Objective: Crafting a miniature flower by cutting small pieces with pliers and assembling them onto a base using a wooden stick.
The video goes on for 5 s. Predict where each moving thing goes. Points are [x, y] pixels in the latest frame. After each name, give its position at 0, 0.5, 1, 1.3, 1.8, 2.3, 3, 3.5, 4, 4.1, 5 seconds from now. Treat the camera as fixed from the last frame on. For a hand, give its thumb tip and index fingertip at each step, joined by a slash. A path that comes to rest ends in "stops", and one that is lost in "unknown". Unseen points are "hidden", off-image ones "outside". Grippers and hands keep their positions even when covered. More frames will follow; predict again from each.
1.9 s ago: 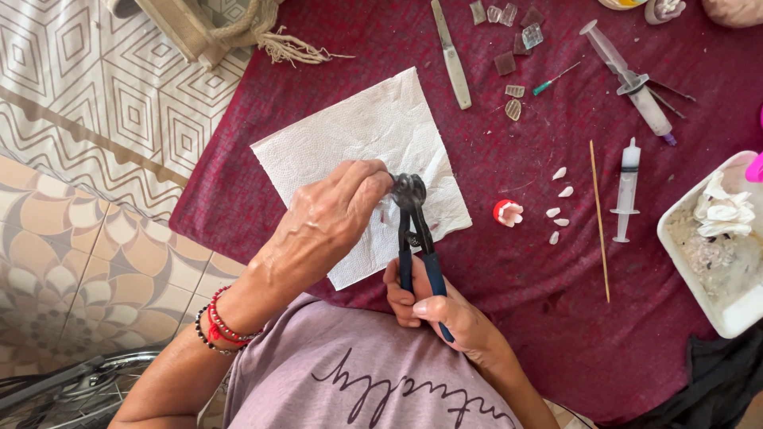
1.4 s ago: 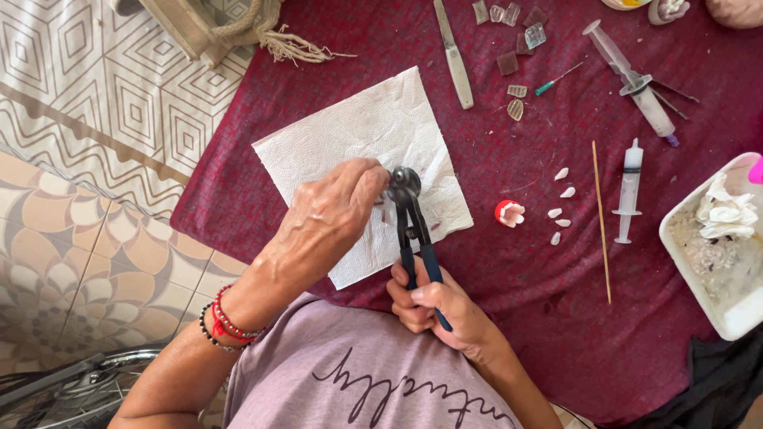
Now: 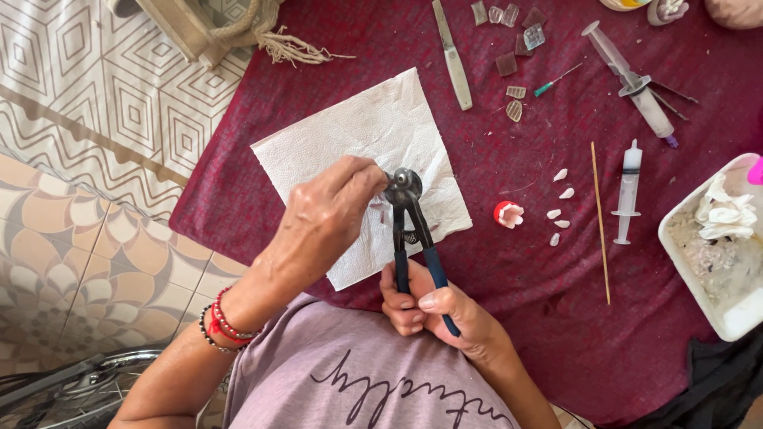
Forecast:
blue-handled nipper pliers: [411, 235] [410, 234] [414, 227] [424, 230] [445, 249] [415, 244] [416, 245] [419, 249] stops
small purple glass shard: [389, 179] [389, 178] [392, 179] [394, 179] [399, 191] [395, 183] [396, 185] [395, 194] stops
left hand: [376, 182]/[383, 179] [376, 180]/[380, 183] [380, 173]/[384, 179] [383, 184]/[387, 183] [390, 196]/[389, 199] [390, 192]/[387, 190] [390, 196]/[389, 189] [379, 193]/[386, 198] [383, 192]/[380, 204] [385, 195]/[384, 202] [389, 191]/[385, 199]
right hand: [420, 309]/[380, 283] [415, 303]/[387, 284] [433, 293]/[406, 278] [424, 299]/[407, 277] [442, 321]/[416, 298] [423, 319]/[382, 291] [423, 313]/[400, 299] [436, 319]/[400, 305] [444, 328]/[375, 298] [444, 326]/[374, 296] [440, 318]/[406, 306]

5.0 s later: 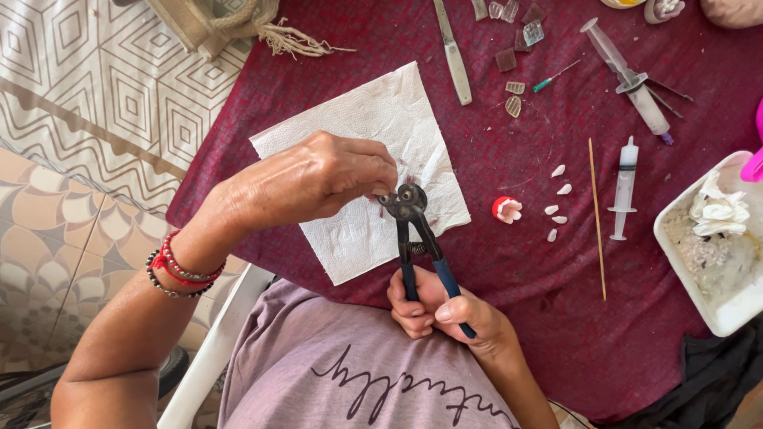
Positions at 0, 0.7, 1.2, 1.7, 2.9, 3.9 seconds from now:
blue-handled nipper pliers: [417, 248] [426, 240] [436, 263] [455, 259] [475, 265] [475, 265]
small purple glass shard: [392, 193] [395, 187] [397, 181] [389, 161] hidden [510, 202]
left hand: [389, 186]/[385, 194] [388, 172]/[388, 178] [378, 196]/[386, 184] [378, 163]/[376, 164] [501, 203]/[549, 226] [479, 178]/[499, 165]
right hand: [438, 313]/[405, 301] [427, 310]/[409, 293] [443, 298]/[468, 249] [448, 289]/[493, 252] [581, 252]/[570, 245] [513, 206]/[516, 200]

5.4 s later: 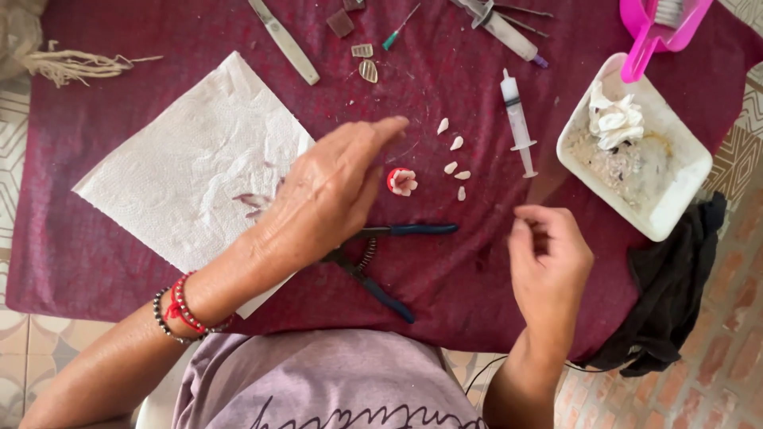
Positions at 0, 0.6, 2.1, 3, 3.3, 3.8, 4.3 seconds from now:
long wooden stick: [542, 191] [595, 272] [510, 267] [517, 271] [515, 270] [504, 276] [468, 270]
left hand: [375, 163]/[403, 125] [427, 219]/[433, 190] [397, 190]/[405, 139] [391, 190]/[403, 144] [392, 189]/[402, 145] [245, 123]/[261, 73] [220, 202]/[217, 193]
right hand: [525, 222]/[517, 214] [462, 230]/[460, 229] [428, 204]/[428, 202] [427, 207]/[427, 207] [426, 206]/[427, 208] [452, 213]/[444, 211] [451, 216]/[449, 211]

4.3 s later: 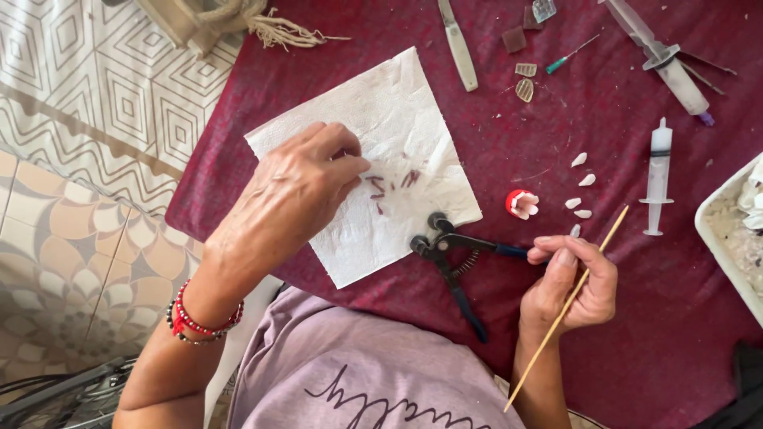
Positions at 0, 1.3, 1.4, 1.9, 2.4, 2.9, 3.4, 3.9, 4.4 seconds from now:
long wooden stick: [566, 309] [588, 318] [587, 317] [572, 312] [582, 314] [582, 303] [565, 273] [552, 267] [543, 264]
small purple glass shard: hidden hidden hidden hidden [545, 232] [550, 231] [536, 201] [526, 198] hidden
left hand: [363, 177]/[362, 168] [532, 261]/[531, 214] [530, 263]/[536, 229] [535, 246]/[545, 228] [534, 238]/[549, 234] [537, 230]/[552, 229] [475, 186]/[504, 145] [476, 188]/[499, 153] [476, 188]/[500, 153]
right hand: [569, 250]/[570, 244] [541, 244]/[581, 255] [541, 245]/[589, 260] [539, 247]/[567, 271] [540, 239]/[561, 253] [551, 231]/[570, 254] [540, 202]/[558, 240] [533, 200]/[547, 234] [531, 198]/[539, 231]

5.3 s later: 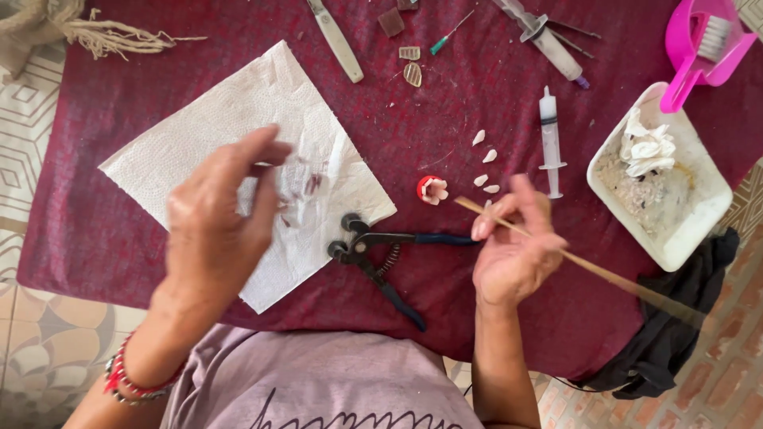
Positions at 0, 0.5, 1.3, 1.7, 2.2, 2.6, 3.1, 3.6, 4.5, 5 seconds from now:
long wooden stick: [575, 259] [535, 285] [470, 298] [494, 295] [490, 289] [496, 293] [492, 262] [466, 248] [456, 253] [490, 265]
small purple glass shard: [280, 199] [281, 202] [419, 234] [433, 235] [430, 233] [434, 230] [450, 199] [434, 190] [428, 191] hidden
left hand: [269, 171]/[276, 131] [255, 207]/[266, 192] [415, 244]/[415, 243] [410, 228]/[427, 237] [417, 228]/[423, 232] [423, 231]/[429, 229] [387, 195]/[398, 187] [387, 199]/[399, 193] [385, 201]/[397, 196] [252, 173]/[270, 157]
right hand: [557, 241]/[516, 182] [490, 232]/[484, 220] [417, 254]/[438, 274] [445, 240]/[476, 264] [443, 237]/[481, 256] [451, 233]/[486, 249] [455, 200]/[475, 237] [438, 186]/[449, 222] [434, 188]/[442, 222] [486, 208]/[503, 240]

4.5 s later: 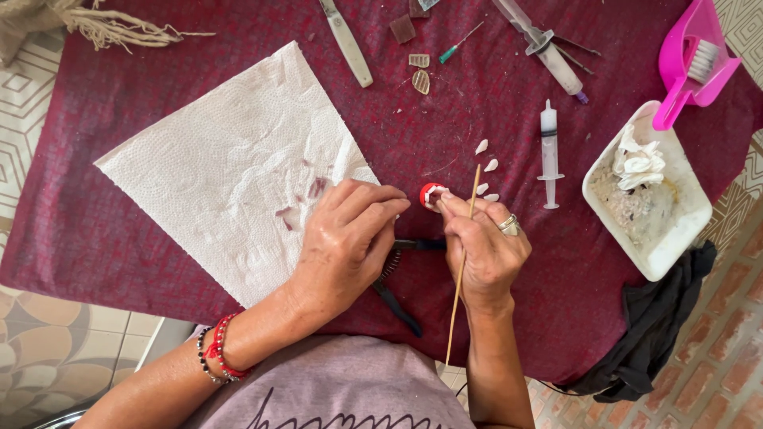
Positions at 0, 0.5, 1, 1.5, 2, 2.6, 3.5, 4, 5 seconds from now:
long wooden stick: [463, 263] [498, 277] [476, 287] [473, 286] [487, 312] [482, 302] [476, 268] [467, 264] [473, 270]
small purple glass shard: [287, 223] [287, 223] [287, 223] [348, 246] [421, 273] [444, 256] [438, 203] [433, 202] hidden
left hand: [394, 210]/[407, 206] [264, 179]/[285, 163] [284, 222]/[270, 223] [262, 230]/[287, 222] [409, 283]/[416, 271] [440, 277]/[443, 267] [419, 251]/[423, 242] stops
right hand: [443, 199]/[449, 232] [495, 221]/[512, 253] [467, 232]/[484, 267] [462, 233]/[478, 264] [445, 273]/[499, 292] [447, 260]/[490, 279] [443, 202]/[471, 254] [437, 198]/[463, 246] [457, 222]/[467, 256]

